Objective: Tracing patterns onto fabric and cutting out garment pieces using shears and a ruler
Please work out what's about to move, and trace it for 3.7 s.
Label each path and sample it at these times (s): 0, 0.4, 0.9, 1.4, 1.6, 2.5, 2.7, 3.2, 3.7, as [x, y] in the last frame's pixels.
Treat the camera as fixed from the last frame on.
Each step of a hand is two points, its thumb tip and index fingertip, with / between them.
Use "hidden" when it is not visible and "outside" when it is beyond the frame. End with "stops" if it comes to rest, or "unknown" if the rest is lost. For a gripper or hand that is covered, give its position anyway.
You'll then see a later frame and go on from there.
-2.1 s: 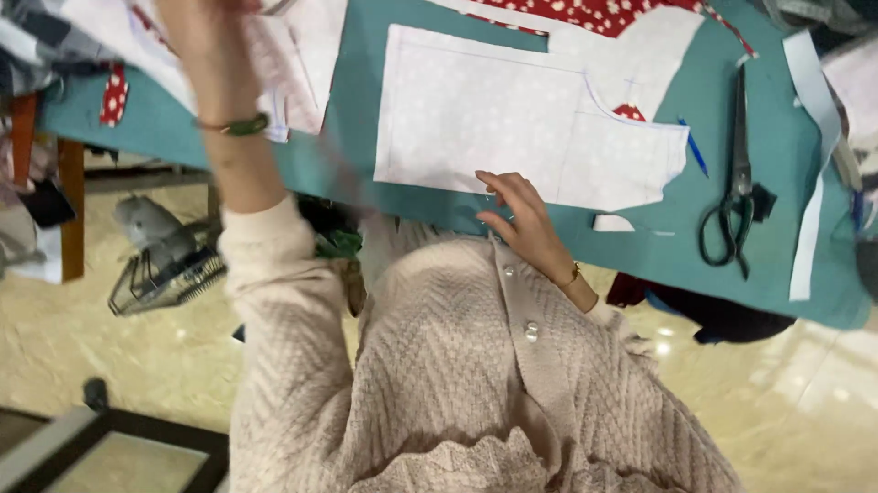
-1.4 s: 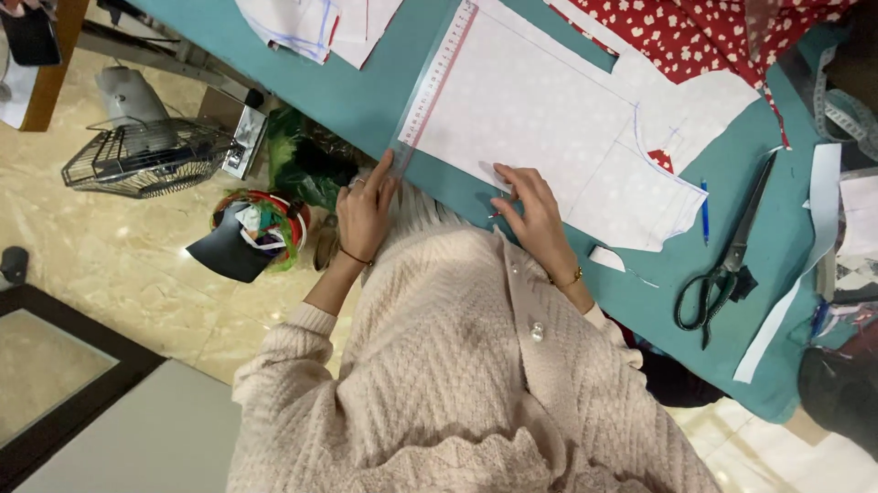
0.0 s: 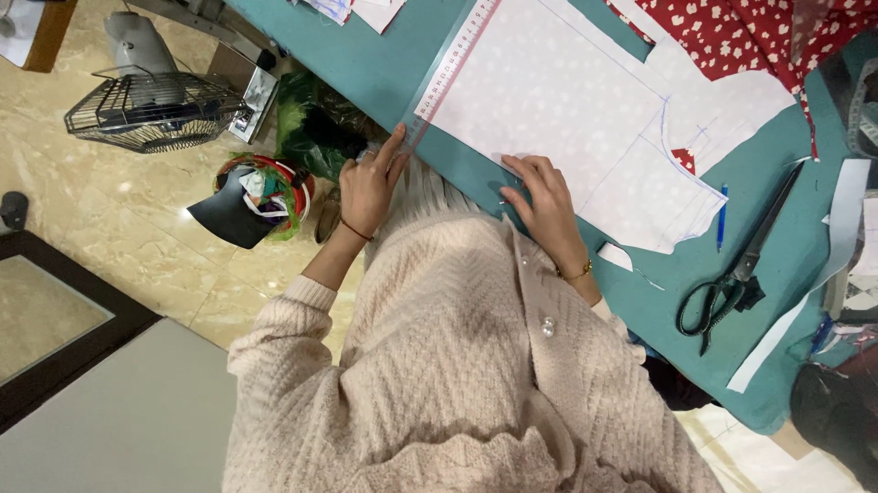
clear ruler with red markings: [457, 58] [455, 47] outside outside outside outside outside outside outside
blue pen: [722, 218] [722, 218] [722, 218] [722, 220] [720, 214] [756, 197] [760, 158] [611, 54] outside
left hand: [406, 156]/[402, 126] [395, 144]/[395, 114] outside outside outside outside outside outside outside
right hand: [500, 188]/[502, 156] [511, 190]/[516, 159] [601, 204]/[622, 187] [713, 241]/[735, 224] [711, 225]/[722, 223] [759, 208]/[759, 198] [751, 169]/[752, 162] [614, 50]/[623, 47] outside

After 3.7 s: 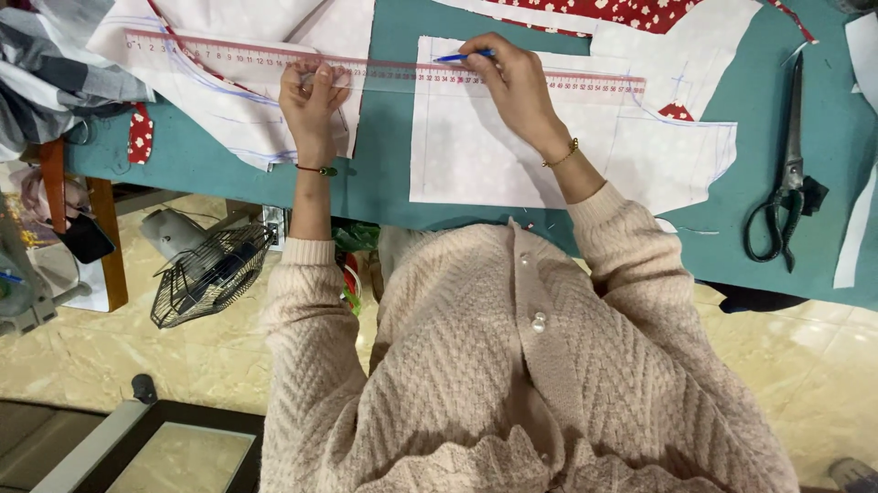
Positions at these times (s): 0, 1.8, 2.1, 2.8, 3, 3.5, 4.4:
clear ruler with red markings: [384, 74] [386, 90] [396, 92] [398, 84] [421, 79] [413, 69] [415, 68]
blue pen: [464, 58] outside outside [705, 80] [689, 80] [664, 72] [670, 69]
large red floral fabric with white reverse: [645, 27] outside outside outside stops
left hand: [324, 66]/[317, 70] [314, 79]/[314, 70] [321, 83]/[326, 73] [344, 83]/[335, 81] [351, 81]/[347, 79] [367, 73]/[356, 80] [367, 70]/[357, 84]
right hand: [470, 56]/[461, 53] outside unknown

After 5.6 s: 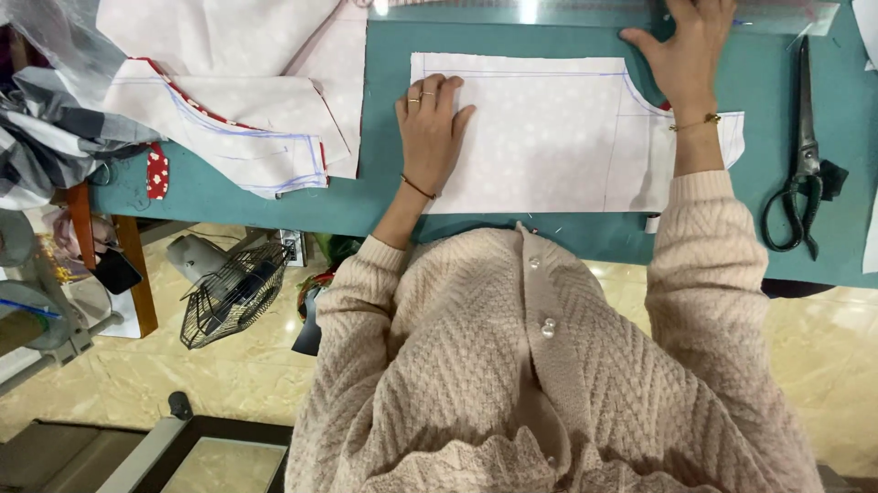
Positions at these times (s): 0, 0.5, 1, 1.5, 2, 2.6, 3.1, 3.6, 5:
clear ruler with red markings: [601, 14] [702, 10] stops
blue pen: [727, 22] [685, 51] stops
large black tailor's shears: [807, 156] [807, 156] [807, 156] [807, 156] [807, 156] [807, 156] [807, 156] [806, 151] [727, 147]
white bodice fabric piece with blue markings: [562, 140] [562, 140] [562, 140] [518, 137] [529, 134] [578, 144] [573, 188] [574, 209] [574, 209]
left hand: [476, 106]/[459, 84] [467, 108]/[446, 80] [498, 204]/[538, 197] [527, 226]/[529, 187] [535, 225]/[531, 186] [520, 190]/[533, 171] [507, 218]/[512, 194] [449, 99]/[430, 89] [619, 136]/[623, 141]
right hand: [618, 24]/outside [684, 95]/[719, 49] [705, 203]/[742, 194] [583, 165]/[595, 141] [549, 207]/[587, 161] [689, 166]/[778, 136] [697, 215]/[704, 183] [790, 200]/[830, 167] [795, 182]/[730, 155]

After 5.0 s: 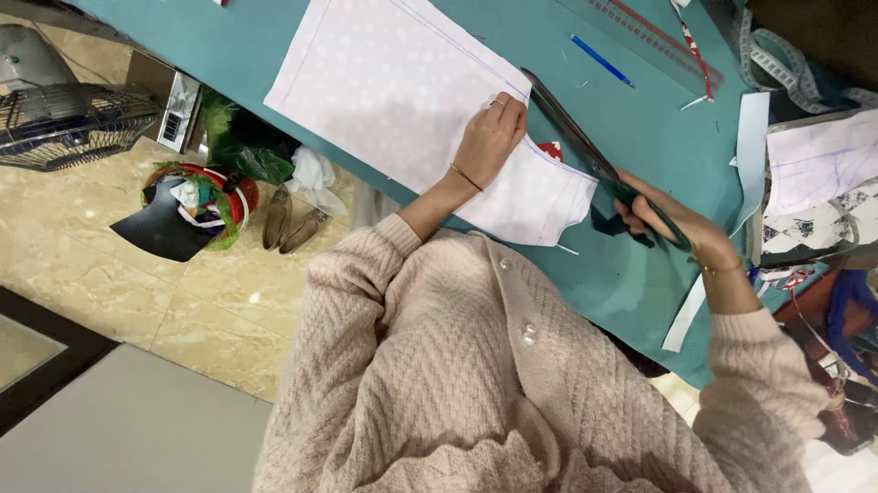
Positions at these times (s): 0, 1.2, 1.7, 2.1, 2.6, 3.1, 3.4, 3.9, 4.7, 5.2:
large black tailor's shears: [601, 167] [588, 142] [530, 121] [523, 119] [520, 119] [484, 108] [486, 106] [423, 90] [388, 81] [372, 86]
right hand: [633, 205]/[598, 170] [613, 165]/[594, 130] [581, 145]/[564, 106] [571, 138]/[560, 100] [571, 135]/[559, 106] [541, 122]/[536, 84] [542, 121]/[543, 93] [509, 101]/[513, 66] [478, 82]/[486, 55] [468, 78]/[479, 74]

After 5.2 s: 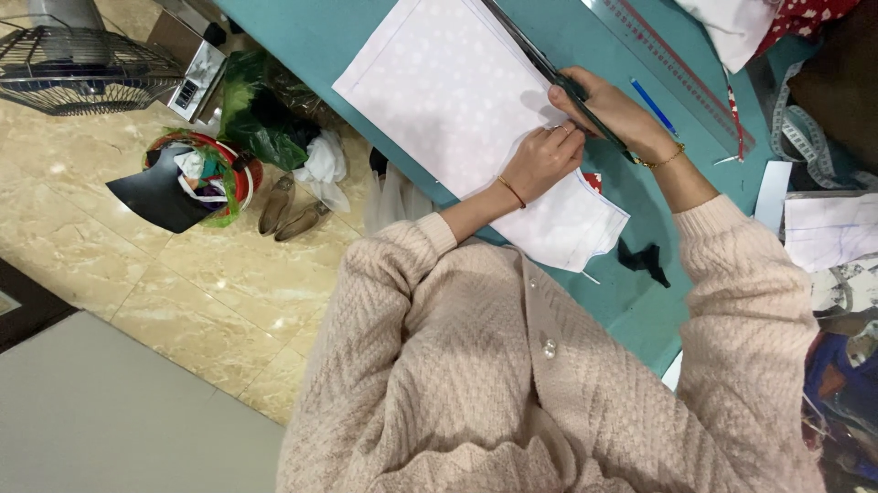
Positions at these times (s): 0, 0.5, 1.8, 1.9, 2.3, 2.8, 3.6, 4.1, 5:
large black tailor's shears: [546, 68] [539, 54] [709, 232] [711, 222] [741, 173] stops
white bodice fabric piece with blue markings: [476, 116] [477, 115] [487, 131] [487, 131] [485, 128] [509, 116] [507, 76] [507, 76] [559, 86]
right hand: [547, 90]/[549, 90] [537, 75]/[554, 86] [645, 266]/[686, 274] [646, 260]/[688, 271] [608, 198]/[634, 188] [600, 188]/[607, 195] [534, 213]/[555, 224] [670, 298]/[695, 301] [642, 213]/[663, 193]

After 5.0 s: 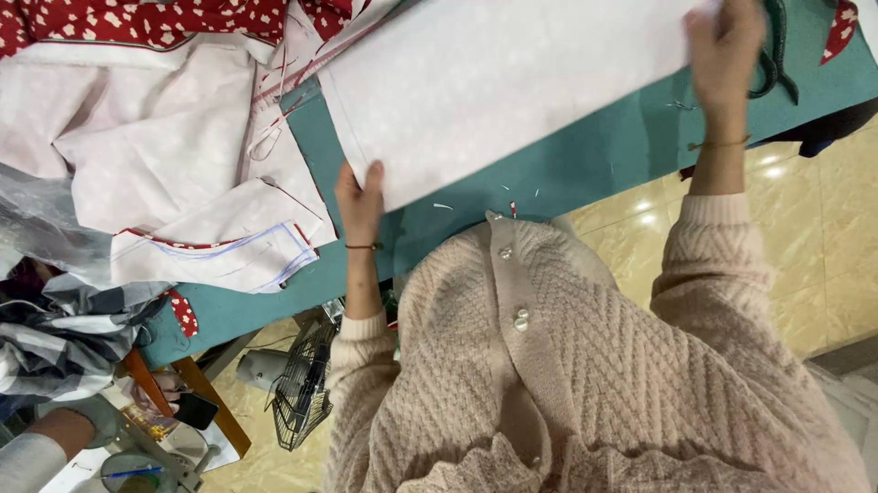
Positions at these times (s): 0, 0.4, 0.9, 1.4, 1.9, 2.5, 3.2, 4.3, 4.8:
white bodice fabric piece with blue markings: [514, 82] [489, 112] [482, 113] [477, 115] [471, 112] stops
white sleeve fabric piece with curved red edge: [219, 246] [219, 246] [219, 246] [219, 246] [219, 246] [219, 246] [219, 246] [219, 260] [388, 140]
left hand: [374, 164]/[376, 157] [365, 195]/[353, 181] [401, 159]/[374, 146] [352, 172]/[336, 160] [395, 132]/[368, 116] [377, 163]/[339, 141] [390, 154]/[369, 138] [190, 267]/[181, 272] [428, 195]/[410, 153]
right hand: [684, 33]/[679, 1] [647, 47]/[652, 18] [640, 40]/[646, 1] [633, 40]/[632, 5] [469, 148]/[471, 125] [423, 138]/[420, 114] [423, 138]/[420, 104] [427, 141]/[422, 111] [425, 163]/[416, 118]

